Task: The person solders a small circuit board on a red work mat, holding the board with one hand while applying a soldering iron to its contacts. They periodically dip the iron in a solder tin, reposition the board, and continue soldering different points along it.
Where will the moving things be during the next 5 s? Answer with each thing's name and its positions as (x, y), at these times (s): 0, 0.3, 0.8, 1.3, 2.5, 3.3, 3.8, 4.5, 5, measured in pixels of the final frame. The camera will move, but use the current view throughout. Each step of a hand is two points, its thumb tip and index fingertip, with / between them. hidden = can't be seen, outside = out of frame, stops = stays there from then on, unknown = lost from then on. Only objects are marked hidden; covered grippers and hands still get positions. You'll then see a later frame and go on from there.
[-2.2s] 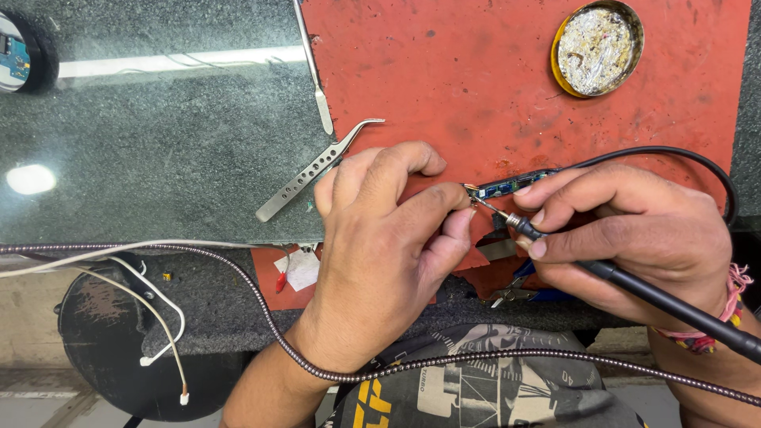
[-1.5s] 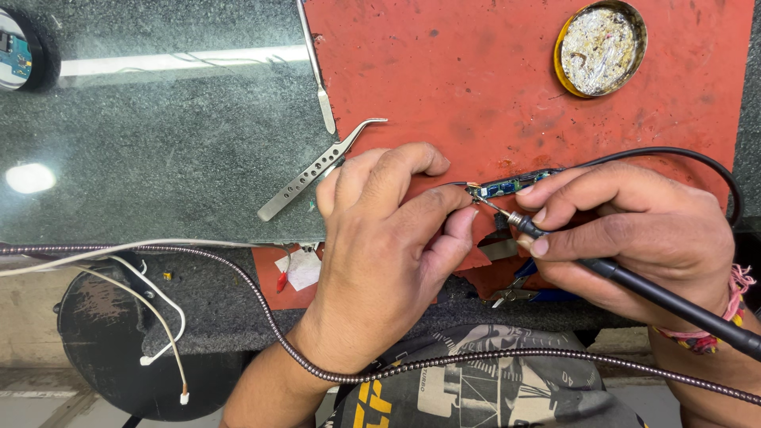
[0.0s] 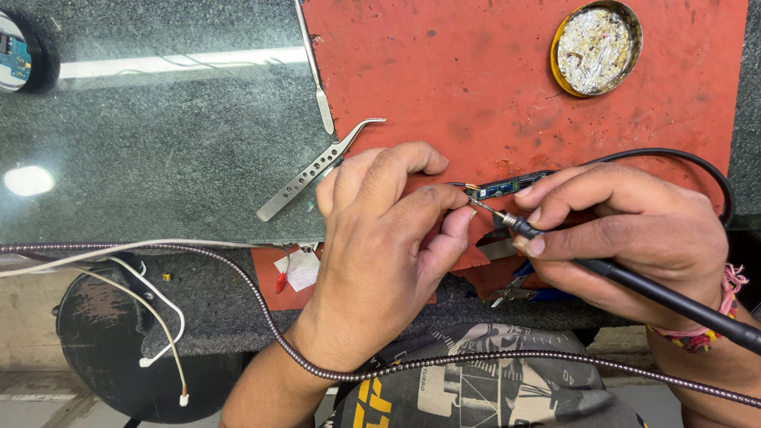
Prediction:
black soldering iron: (616, 275) (618, 274) (616, 274) (618, 276) (617, 275) (640, 265) (633, 261) (626, 279) (625, 276)
right hand: (522, 256)/(538, 245) (525, 253)/(539, 245) (523, 257)/(536, 246) (528, 256)/(541, 246) (527, 254)/(539, 246) (548, 239)/(578, 227) (541, 237)/(567, 225) (535, 258)/(555, 250) (532, 250)/(551, 246)

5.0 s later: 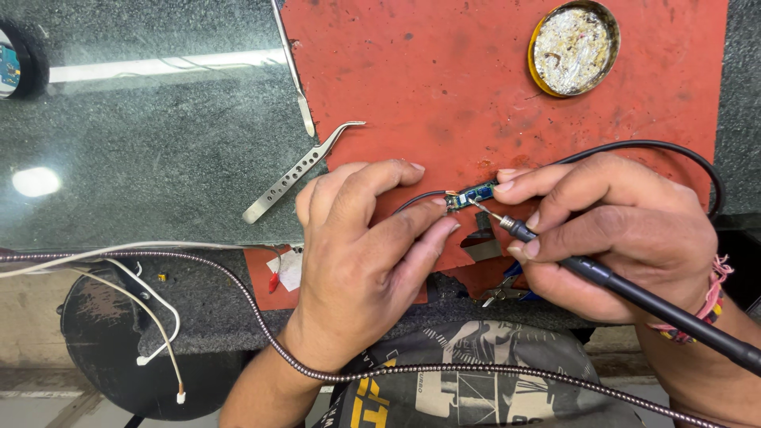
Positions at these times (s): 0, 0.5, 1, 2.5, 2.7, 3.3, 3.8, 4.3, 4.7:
right hand: (518, 252)/(536, 249) (520, 251)/(533, 246) (517, 249)/(532, 243) (519, 276)/(535, 260) (515, 271)/(534, 259) (513, 271)/(531, 255) (514, 270)/(530, 257) (516, 273)/(530, 257) (520, 276)/(537, 260)

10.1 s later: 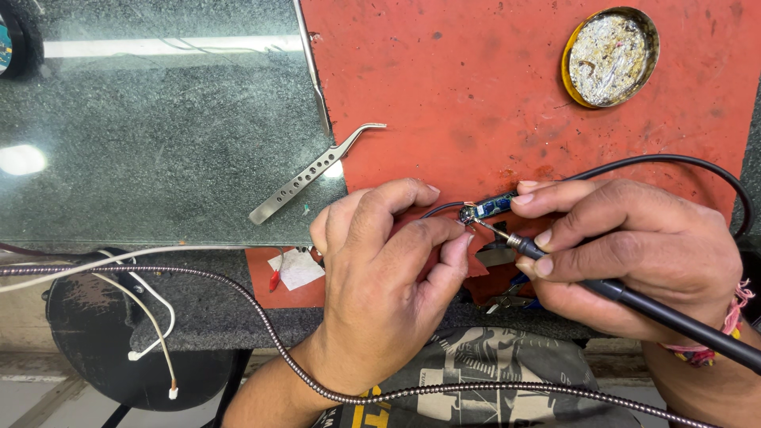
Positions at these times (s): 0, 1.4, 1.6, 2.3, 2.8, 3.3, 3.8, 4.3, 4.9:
black soldering iron: (621, 294) (625, 291) (637, 295) (641, 287) (629, 286) (628, 286) (628, 288) (630, 286) (624, 289)
left hand: (462, 248)/(453, 232) (462, 245)/(452, 232) (463, 245)/(453, 232) (467, 252)/(460, 232) (457, 243)/(448, 202) (453, 229)/(460, 201) stops
right hand: (530, 277)/(547, 265) (534, 276)/(553, 263) (537, 272)/(562, 266) (541, 263)/(564, 260) (535, 267)/(556, 258) (534, 264)/(556, 258) (534, 265)/(556, 260) (536, 263)/(557, 258) (529, 271)/(551, 261)

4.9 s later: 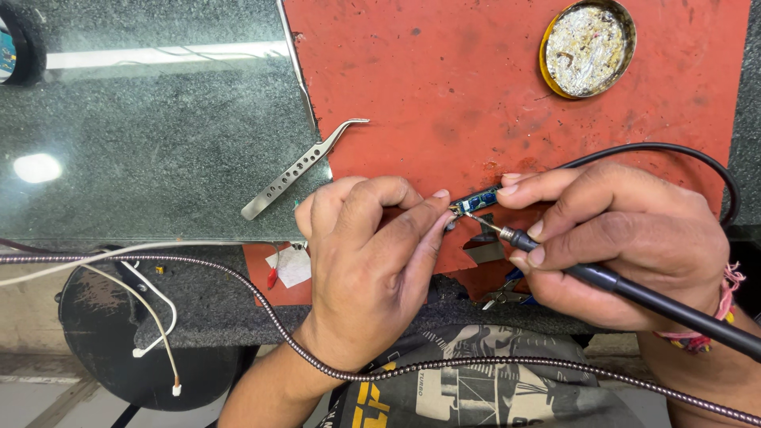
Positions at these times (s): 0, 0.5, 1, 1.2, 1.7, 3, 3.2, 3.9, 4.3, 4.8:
black soldering iron: (616, 283) (614, 287) (616, 288) (618, 286) (620, 278) (613, 265) stops
left hand: (445, 227)/(447, 198) (448, 229)/(449, 202) (450, 238)/(453, 203) (440, 240)/(446, 203) (456, 246)/(444, 224) (457, 236)/(440, 216) (460, 237)/(445, 217) (454, 242)/(446, 212) (452, 252)/(456, 217) (450, 253)/(459, 221)
right hand: (522, 267)/(542, 256) (520, 270)/(540, 260) (520, 271)/(541, 259) (520, 266)/(543, 257) (521, 250)/(541, 248) (515, 240)/(541, 240) (517, 240)/(540, 239) (514, 235)/(542, 232) stops

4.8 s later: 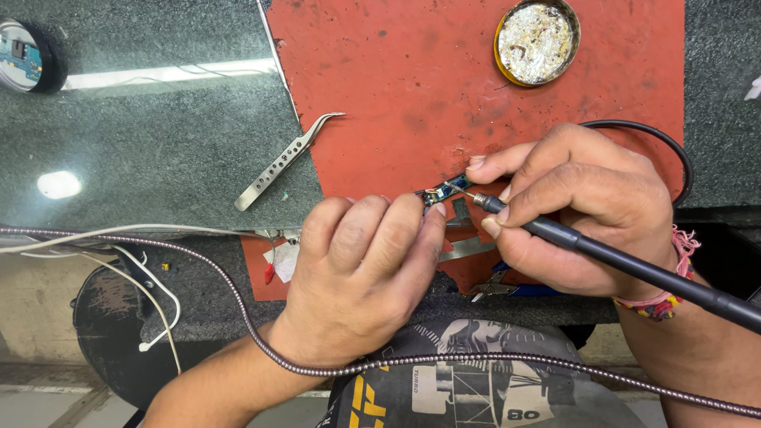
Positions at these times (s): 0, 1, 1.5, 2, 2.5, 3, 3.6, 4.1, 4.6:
black soldering iron: (577, 241) (577, 246) (579, 247) (581, 252) (582, 253) (582, 254) (580, 261) (579, 263) (573, 261)
left hand: (430, 242)/(436, 210) (417, 235)/(417, 196) (422, 221)/(420, 194) (414, 230)/(417, 202) (418, 223)/(415, 204) (422, 221)/(415, 205) (425, 218)/(412, 210) (430, 223)/(413, 218) (432, 222)/(415, 217)
right hand: (490, 222)/(510, 216) (492, 222)/(506, 214) (494, 226)/(506, 220) (495, 232)/(511, 226) (498, 235)/(510, 228) (499, 234)/(511, 227) (495, 248)/(511, 235) (495, 250)/(508, 235) (488, 256)/(502, 243)

